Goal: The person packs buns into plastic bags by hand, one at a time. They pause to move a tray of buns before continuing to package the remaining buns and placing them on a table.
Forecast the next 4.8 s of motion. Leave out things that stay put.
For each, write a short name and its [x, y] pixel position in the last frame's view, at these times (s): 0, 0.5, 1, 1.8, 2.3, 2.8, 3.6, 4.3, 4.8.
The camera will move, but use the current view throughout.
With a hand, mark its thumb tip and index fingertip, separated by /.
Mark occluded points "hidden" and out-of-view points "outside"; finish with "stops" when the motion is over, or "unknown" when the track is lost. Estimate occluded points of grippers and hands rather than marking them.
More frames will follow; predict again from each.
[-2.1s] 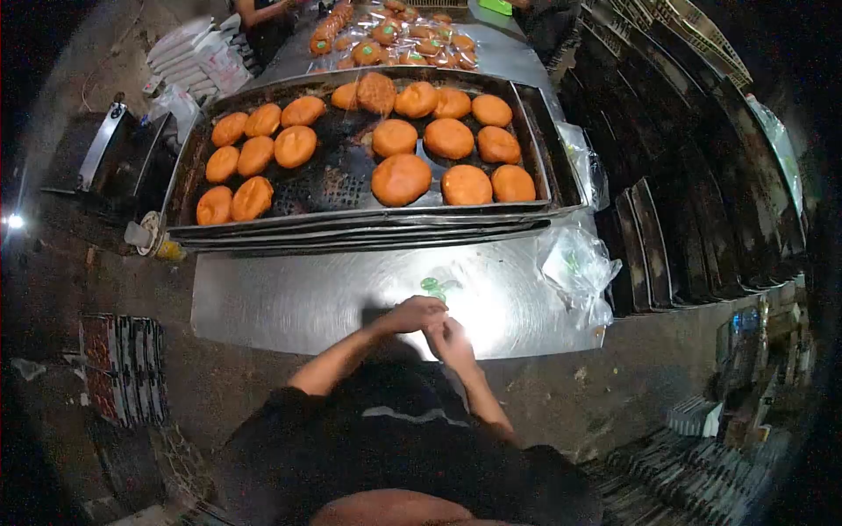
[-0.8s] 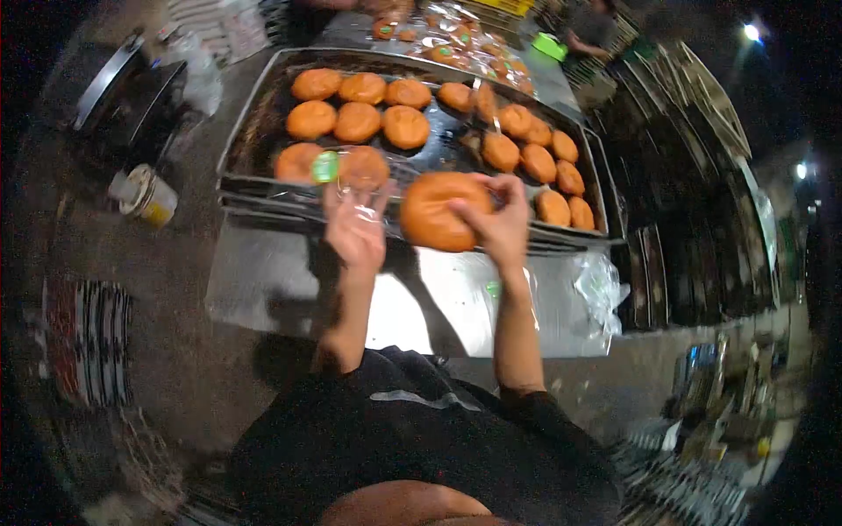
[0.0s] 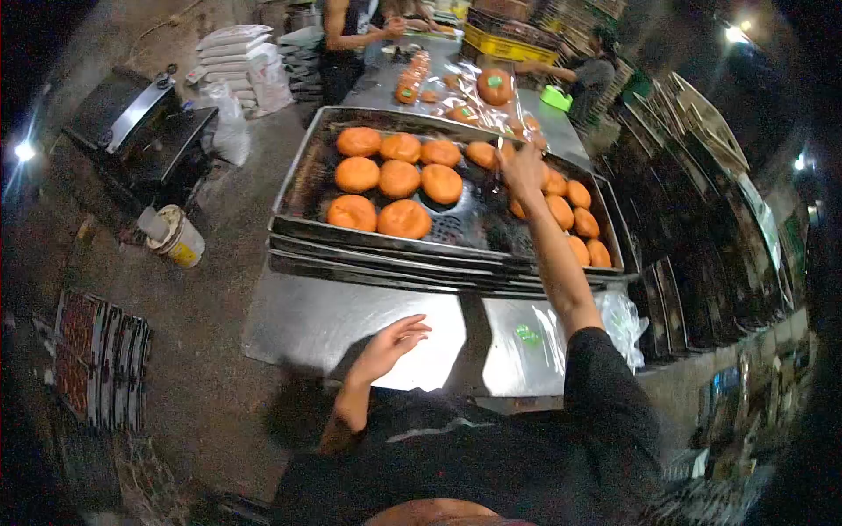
round browned bun: [507, 154] [486, 106] hidden hidden hidden hidden hidden hidden hidden
round golden bun: [404, 220] [404, 220] [404, 220] [404, 220] [404, 220] [404, 220] [387, 256] hidden hidden
clear bag with green label: hidden hidden [527, 345] [527, 345] [545, 335] [365, 274] [369, 247] hidden hidden
left hand: [418, 340]/[424, 318] [315, 369]/[320, 357] [482, 358]/[482, 348] [561, 377]/[560, 372] [561, 333]/[566, 324] [369, 281]/[371, 269] [379, 260]/[389, 233] [489, 322]/[489, 318] [547, 370]/[543, 367]
right hand: [502, 154]/[523, 148] [474, 127]/[481, 110] [581, 358]/[584, 352] [565, 380]/[561, 375] [564, 341]/[555, 338] [464, 266]/[448, 233] [403, 284]/[403, 254] [510, 278]/[519, 261] [566, 379]/[576, 371]

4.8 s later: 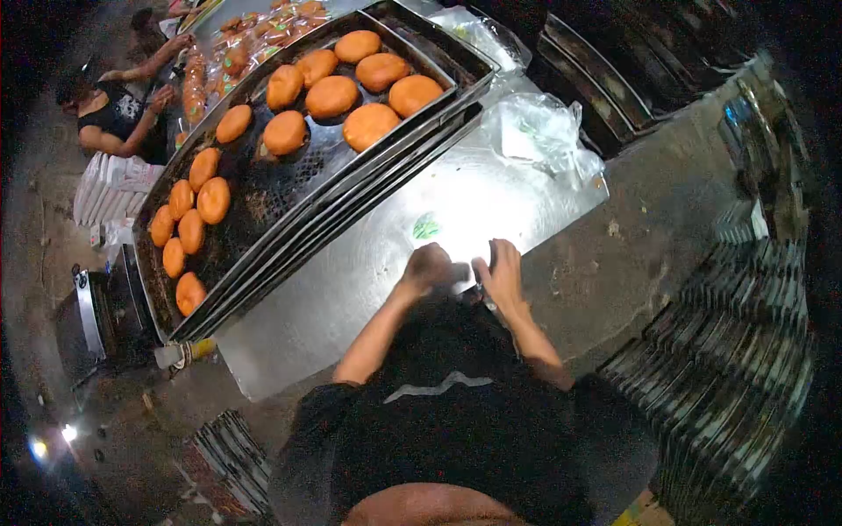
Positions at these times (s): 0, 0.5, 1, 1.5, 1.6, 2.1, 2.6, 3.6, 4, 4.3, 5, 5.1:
round golden bun: [284, 133] [284, 133] [284, 133] [182, 331] [179, 326] [205, 283] hidden hidden hidden hidden hidden hidden
round golden bun: [371, 126] [371, 126] [371, 126] [371, 126] [371, 126] [371, 126] [371, 126] [371, 126] [371, 126] [361, 125] [196, 299] [217, 295]
clear bag with green label: [432, 237] [428, 239] [234, 282] [189, 330] [185, 319] [221, 269] hidden hidden hidden hidden hidden hidden
clear bag with green label: hidden hidden hidden hidden hidden hidden [390, 260] [425, 242] [278, 273] [183, 356] [158, 339] [178, 331]
left hand: [450, 266]/[446, 262] [450, 260]/[445, 256] [221, 296]/[221, 283] [182, 353]/[175, 341] [180, 341]/[172, 323] [231, 310]/[230, 284] [300, 307]/[310, 307] [443, 261]/[440, 257] [294, 263]/[293, 248] [199, 336]/[196, 326] [196, 321]/[198, 295] [222, 326]/[226, 298]
right hand: [480, 263]/[491, 244] [457, 263]/[456, 261] [250, 246]/[245, 218] [200, 325]/[181, 323] [204, 340]/[181, 335] [218, 283]/[221, 266] [316, 274]/[313, 263] [452, 269]/[445, 263] [335, 262]/[330, 244] [337, 150]/[351, 136] [207, 320]/[186, 289] [209, 282]/[207, 268]

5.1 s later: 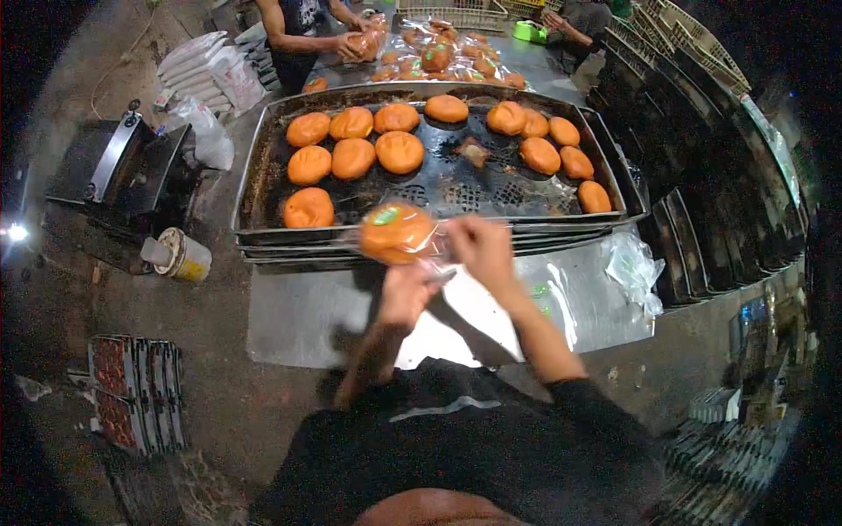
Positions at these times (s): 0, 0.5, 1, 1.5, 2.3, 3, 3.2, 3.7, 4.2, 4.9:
round golden bun: [593, 197] [593, 197] [593, 197] [593, 197] [590, 188] [505, 242] hidden hidden hidden hidden
clear bag with green label: hidden hidden [544, 307] [557, 298] [374, 230] [500, 245] hidden hidden hidden hidden
clear bag with green label: hidden hidden hidden hidden hidden hidden hidden [537, 301] [546, 307] [342, 262]
left hand: [427, 265]/[437, 243] [516, 323]/[514, 320] [546, 324]/[543, 320] [582, 319]/[579, 314] [376, 235]/[372, 222] [546, 269]/[544, 246] [576, 337]/[578, 316] [538, 332]/[537, 328] [558, 334]/[553, 332] [334, 272]/[330, 249]
right hand: [451, 217]/[456, 203] [528, 278]/[531, 263] [559, 353]/[558, 345] [581, 306]/[570, 300] [582, 188]/[591, 188] [557, 250]/[565, 231] [578, 129]/[579, 118] [559, 353]/[554, 352] [559, 337]/[553, 332] [515, 169]/[534, 141]

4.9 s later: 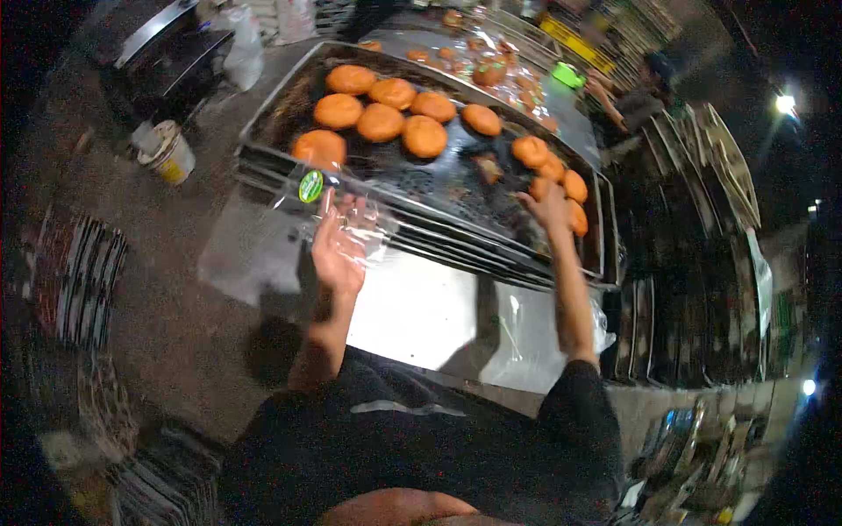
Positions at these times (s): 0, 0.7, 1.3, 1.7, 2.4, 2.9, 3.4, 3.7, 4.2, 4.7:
round golden bun: [543, 191] [382, 201] hidden hidden hidden hidden hidden hidden hidden hidden
round golden bun: [576, 218] [576, 218] [576, 218] [576, 218] [576, 218] [576, 218] [572, 209] [512, 193] [475, 215] [613, 141]
clear bag with green label: [334, 210] [373, 172] hidden hidden hidden hidden hidden hidden hidden hidden
clear bag with green label: hidden hidden hidden hidden [512, 334] [532, 318] [412, 193] [300, 167] [497, 212] [631, 155]
left hand: [330, 213]/[334, 191] [370, 204]/[382, 179] [431, 319]/[443, 302] [501, 380]/[500, 366] [512, 359]/[509, 358] [532, 347]/[536, 343] [408, 202]/[413, 185] [320, 176]/[311, 157] [473, 216]/[497, 221] [458, 345]/[460, 338]
right hand: [523, 197]/[550, 181] [376, 221]/[440, 180] [435, 183]/[456, 158] [536, 367]/[529, 362] [501, 369]/[498, 361] [544, 332]/[535, 319] [562, 209]/[585, 209] [511, 208]/[526, 190] [491, 264]/[552, 243] [551, 262]/[557, 246]

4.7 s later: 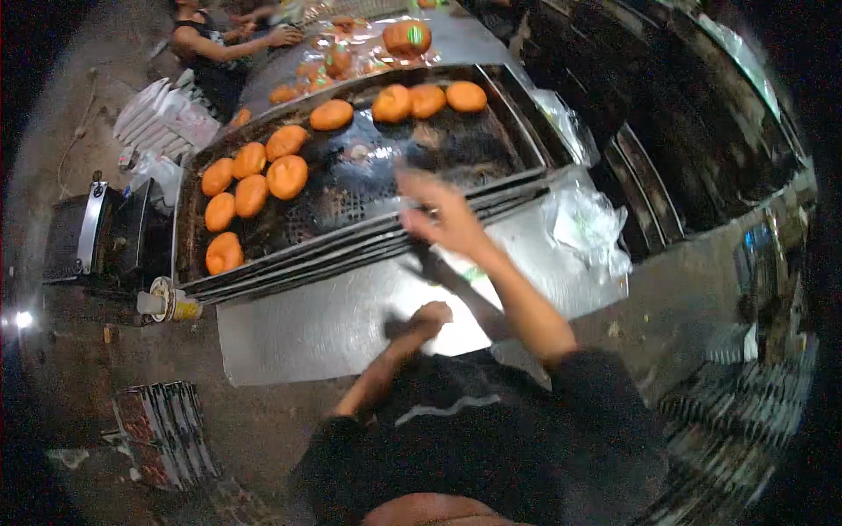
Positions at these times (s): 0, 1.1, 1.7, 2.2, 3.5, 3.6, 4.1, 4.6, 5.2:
round golden bun: [466, 96] [466, 96] [342, 182] [376, 251] hidden hidden hidden hidden hidden
round golden bun: [426, 100] [426, 100] [324, 174] [335, 176] [335, 176] [335, 176] [335, 176] [335, 176] [302, 194]
round golden bun: [392, 104] [392, 104] [269, 171] [277, 189] stops
clear bag with green label: hidden [287, 236] [242, 282] [352, 236] hidden hidden hidden hidden hidden
clear bag with green label: hidden hidden hidden hidden [443, 307] [435, 301] [454, 318] [422, 237] [195, 320]
left hand: [448, 324]/[448, 314] [294, 249]/[304, 240] [240, 293]/[240, 276] [349, 265]/[379, 235] [476, 303]/[478, 298] [471, 304]/[473, 295] [472, 316]/[472, 311] [438, 288]/[433, 273] [191, 323]/[187, 312]
right hand: [412, 221]/[413, 198] [414, 153]/[422, 126] [354, 204]/[341, 171] [395, 298]/[413, 241] [503, 332]/[505, 330] [494, 336]/[498, 332] [468, 330]/[470, 325] [462, 243]/[436, 232] [290, 211]/[294, 189]

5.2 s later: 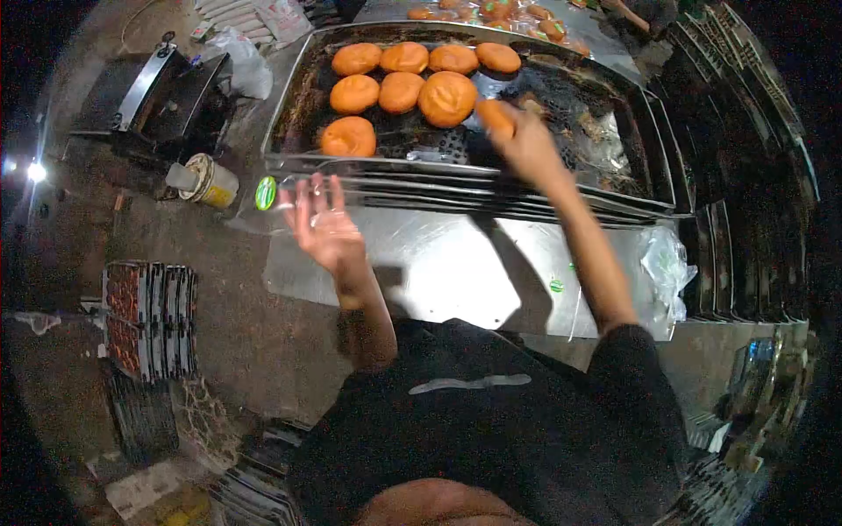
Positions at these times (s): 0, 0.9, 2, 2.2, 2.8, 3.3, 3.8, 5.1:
round golden bun: [496, 118] [636, 139] hidden hidden hidden hidden hidden hidden
round golden bun: [447, 99] [447, 99] [447, 99] [446, 98] [410, 185] [463, 82] hidden hidden
clear bag with green label: [289, 201] [643, 147] hidden hidden hidden hidden hidden hidden
clear bag with green label: hidden hidden [502, 209] [340, 216] [325, 162] [432, 73] hidden hidden
clear bag with green label: hidden hidden hidden hidden [577, 274] [577, 274] [577, 274] [599, 292]
left hand: [300, 202]/[290, 187] [557, 331]/[566, 313] [504, 236]/[499, 211] [339, 221]/[338, 203] [331, 176]/[321, 144] [450, 259]/[471, 237] [520, 275]/[520, 266] [609, 303]/[605, 299]
right hand: [489, 129]/[494, 109] [656, 144]/[662, 132] [556, 228]/[524, 204] [429, 148]/[434, 112] [374, 181]/[414, 133] [440, 40]/[448, 39] [576, 317]/[550, 307] [608, 312]/[605, 304]

